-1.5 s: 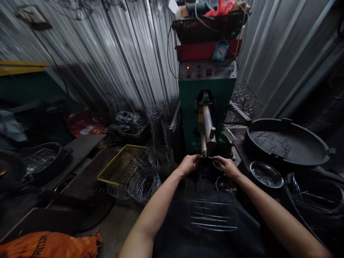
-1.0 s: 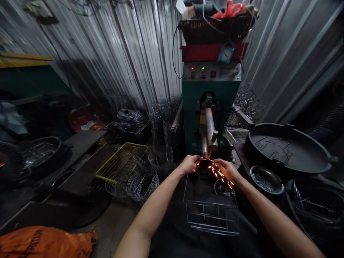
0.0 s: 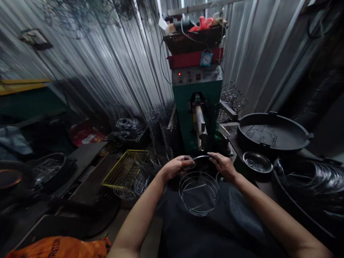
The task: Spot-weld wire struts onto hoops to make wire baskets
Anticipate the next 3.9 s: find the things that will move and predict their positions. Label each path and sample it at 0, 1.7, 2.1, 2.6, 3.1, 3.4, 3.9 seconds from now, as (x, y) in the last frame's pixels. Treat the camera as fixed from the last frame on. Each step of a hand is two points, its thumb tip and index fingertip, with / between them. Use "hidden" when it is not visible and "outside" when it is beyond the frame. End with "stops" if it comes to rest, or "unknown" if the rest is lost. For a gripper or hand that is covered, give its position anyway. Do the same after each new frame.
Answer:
round wire basket with arched handle: (199, 188) (201, 181) (199, 185) (200, 189) (199, 188) (200, 189) (201, 194)
dark-handled pliers: hidden hidden (209, 191) (210, 191) (211, 190) (210, 189) (222, 196)
left hand: (195, 161)/(193, 164) (198, 179)/(199, 180) (195, 186)/(197, 189) (198, 188)/(199, 192) (199, 188)/(201, 193) (199, 188)/(201, 193) (209, 200)/(211, 206)

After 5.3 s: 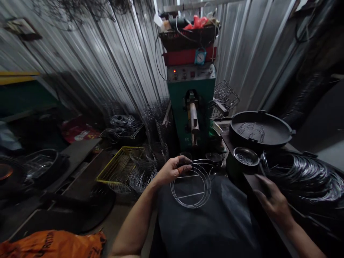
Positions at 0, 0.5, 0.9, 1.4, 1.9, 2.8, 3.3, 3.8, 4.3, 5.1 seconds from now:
round wire basket with arched handle: (191, 184) (195, 203) (198, 205) (200, 201) (200, 187) (201, 176) (202, 174) (204, 174) (205, 174) (202, 173)
left hand: (191, 168)/(192, 165) (185, 164)/(185, 163) (184, 169)/(186, 165) (186, 163)/(188, 162) (187, 153)/(189, 153) (189, 147)/(190, 147) stops

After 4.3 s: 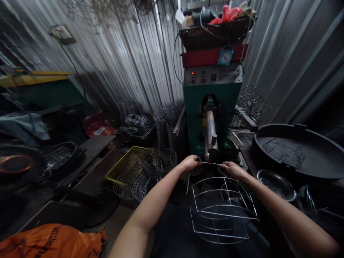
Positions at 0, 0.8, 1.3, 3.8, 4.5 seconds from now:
round wire basket with arched handle: (220, 205) (216, 203) (215, 232) (192, 193) (198, 194)
left hand: (201, 164)/(202, 164) (202, 164)/(202, 165) (170, 208)/(179, 230) (199, 207)/(195, 198) (205, 210)/(202, 207)
right hand: (219, 164)/(220, 169) (220, 164)/(221, 173) (226, 187)/(221, 190) (243, 216)/(245, 219) (216, 182)/(215, 187)

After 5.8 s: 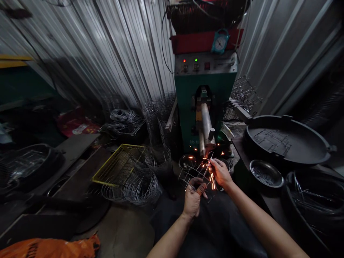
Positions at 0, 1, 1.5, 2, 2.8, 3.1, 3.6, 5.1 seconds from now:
round wire basket with arched handle: (196, 176) (194, 173) (203, 210) (195, 195) (194, 189) (194, 203) (197, 210) (197, 226)
short wire strut: hidden hidden hidden hidden hidden hidden (218, 194) (214, 250)
left hand: (205, 183)/(201, 181) (201, 179)/(197, 177) outside/(207, 231) (198, 214)/(192, 205) (201, 201)/(193, 195) (193, 213)/(192, 215) (196, 224)/(195, 221) outside/(204, 254)
right hand: (209, 159)/(209, 163) (209, 183)/(207, 183) (218, 200)/(213, 204) (251, 173)/(248, 169) (259, 168)/(258, 166) (236, 212)/(235, 212) (219, 194)/(219, 199) (221, 252)/outside

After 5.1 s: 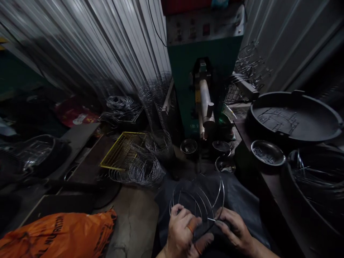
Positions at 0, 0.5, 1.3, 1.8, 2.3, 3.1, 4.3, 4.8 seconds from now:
round wire basket with arched handle: (197, 201) (198, 195) (204, 190) (205, 189) (203, 190) (200, 183) (196, 159) (197, 157)
short wire strut: (212, 220) (207, 182) (206, 175) (206, 172) (206, 169) (209, 165) (209, 146) (210, 142)
left hand: (206, 236)/(202, 223) (194, 187)/(199, 187) (206, 185)/(200, 179) (206, 180)/(199, 176) (208, 176)/(198, 174) (209, 170)/(201, 169) (209, 150)/(202, 150) (209, 146)/(202, 146)
right hand: (219, 222)/(218, 227) (210, 184)/(210, 190) (208, 176)/(208, 180) (208, 171)/(208, 175) (207, 168)/(208, 173) (211, 165)/(209, 167) (209, 145)/(208, 150) (211, 141)/(210, 147)

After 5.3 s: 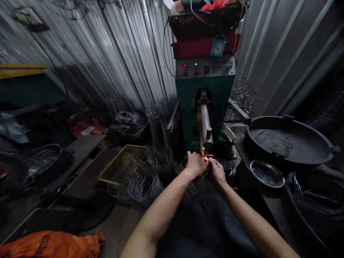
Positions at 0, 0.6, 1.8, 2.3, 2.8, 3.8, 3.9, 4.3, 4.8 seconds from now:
round wire basket with arched handle: (195, 174) (192, 176) (192, 177) (192, 175) (194, 175) (204, 184) (204, 184) (204, 185) (204, 190)
left hand: (208, 162)/(202, 162) (207, 163)/(201, 163) (204, 162)/(198, 162) (204, 160)/(197, 159) (201, 164)/(194, 156) (197, 206)/(193, 191) (198, 207)/(197, 196) (199, 206)/(197, 199) (200, 217)/(199, 209)
right hand: (209, 157)/(208, 162) (208, 194)/(205, 189) (207, 190)/(205, 189) (207, 186)/(205, 186) (205, 186)/(203, 185) (206, 197)/(202, 197) (207, 202)/(202, 200) (205, 202)/(200, 199) (203, 215)/(199, 210)

